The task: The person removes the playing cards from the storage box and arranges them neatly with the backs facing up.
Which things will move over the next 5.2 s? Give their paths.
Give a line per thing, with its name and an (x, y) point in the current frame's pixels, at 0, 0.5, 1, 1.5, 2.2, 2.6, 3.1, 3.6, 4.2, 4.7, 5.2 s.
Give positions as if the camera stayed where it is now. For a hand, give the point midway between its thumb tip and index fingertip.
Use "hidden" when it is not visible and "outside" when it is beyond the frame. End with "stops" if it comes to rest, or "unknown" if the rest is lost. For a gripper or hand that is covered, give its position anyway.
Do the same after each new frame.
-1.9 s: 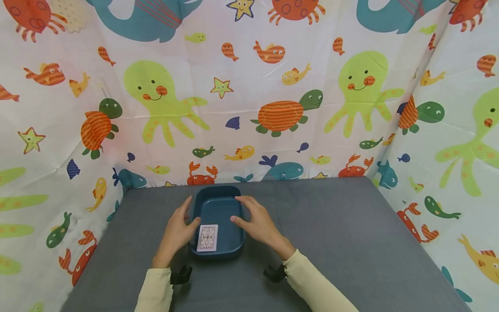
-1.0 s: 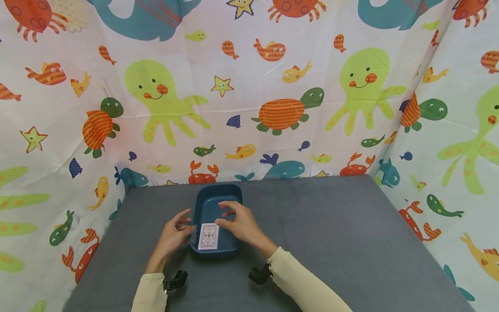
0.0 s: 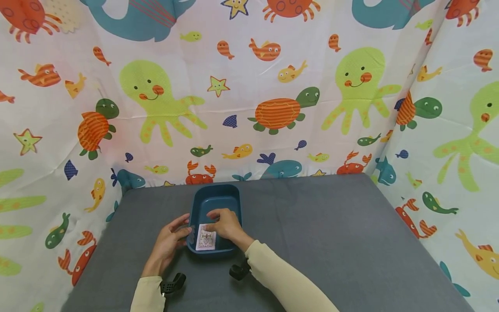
playing card with pink patterned back: (206, 237) (206, 237) (206, 236) (205, 233) (204, 223) (203, 222) (215, 221) (238, 211) (256, 204) (255, 199) (253, 196)
right hand: (209, 220) (210, 226) (212, 228) (212, 221) (212, 210) (212, 206) (222, 204) (245, 196) (262, 190) (262, 187) (259, 184)

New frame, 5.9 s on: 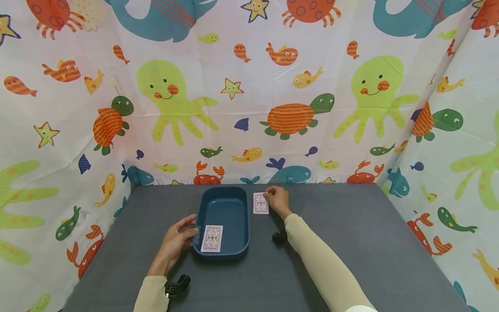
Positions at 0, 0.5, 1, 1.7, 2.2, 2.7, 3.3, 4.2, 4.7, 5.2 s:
right hand: (267, 193) (267, 192) (269, 189) (267, 191) (264, 194) (253, 198) (238, 203) (224, 207) (223, 207) (218, 211)

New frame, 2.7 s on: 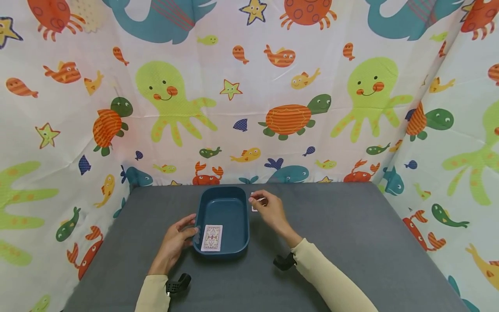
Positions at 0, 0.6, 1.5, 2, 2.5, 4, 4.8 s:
playing card with pink patterned back: (212, 237) (212, 237) (212, 237) (212, 237) (212, 237) (215, 227) (214, 215)
right hand: (252, 197) (237, 202) (223, 207) (223, 206) (218, 211) (221, 218) (221, 203)

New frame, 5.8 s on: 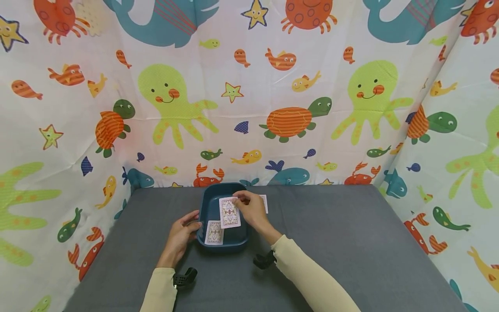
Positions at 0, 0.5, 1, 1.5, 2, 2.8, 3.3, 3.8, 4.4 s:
playing card with pink patterned back: (230, 212) (242, 211) (256, 207) (269, 204) (278, 201) stops
right hand: (235, 197) (248, 195) (261, 192) (275, 190) (283, 189) (286, 190) stops

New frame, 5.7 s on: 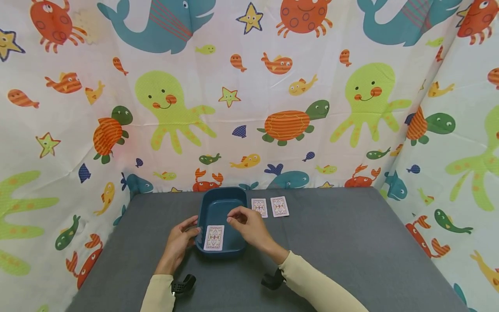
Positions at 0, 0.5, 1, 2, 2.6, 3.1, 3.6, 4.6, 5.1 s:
playing card with pink patterned back: (214, 237) (214, 237) (214, 237) (214, 234) (214, 233) (212, 229) (212, 222) (225, 224) (248, 217)
right hand: (231, 217) (219, 216) (220, 225) (221, 227) (222, 220) (220, 215) (220, 209) (234, 210) (256, 204)

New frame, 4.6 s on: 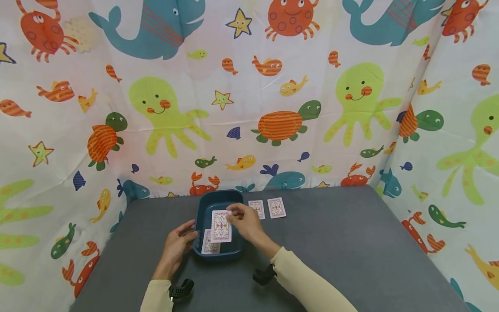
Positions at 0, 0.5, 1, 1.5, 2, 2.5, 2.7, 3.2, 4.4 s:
playing card with pink patterned back: (221, 226) (244, 218) (262, 217) (283, 212) (291, 210) (295, 206) stops
right hand: (229, 212) (251, 205) (269, 203) (288, 199) (297, 197) (301, 195) stops

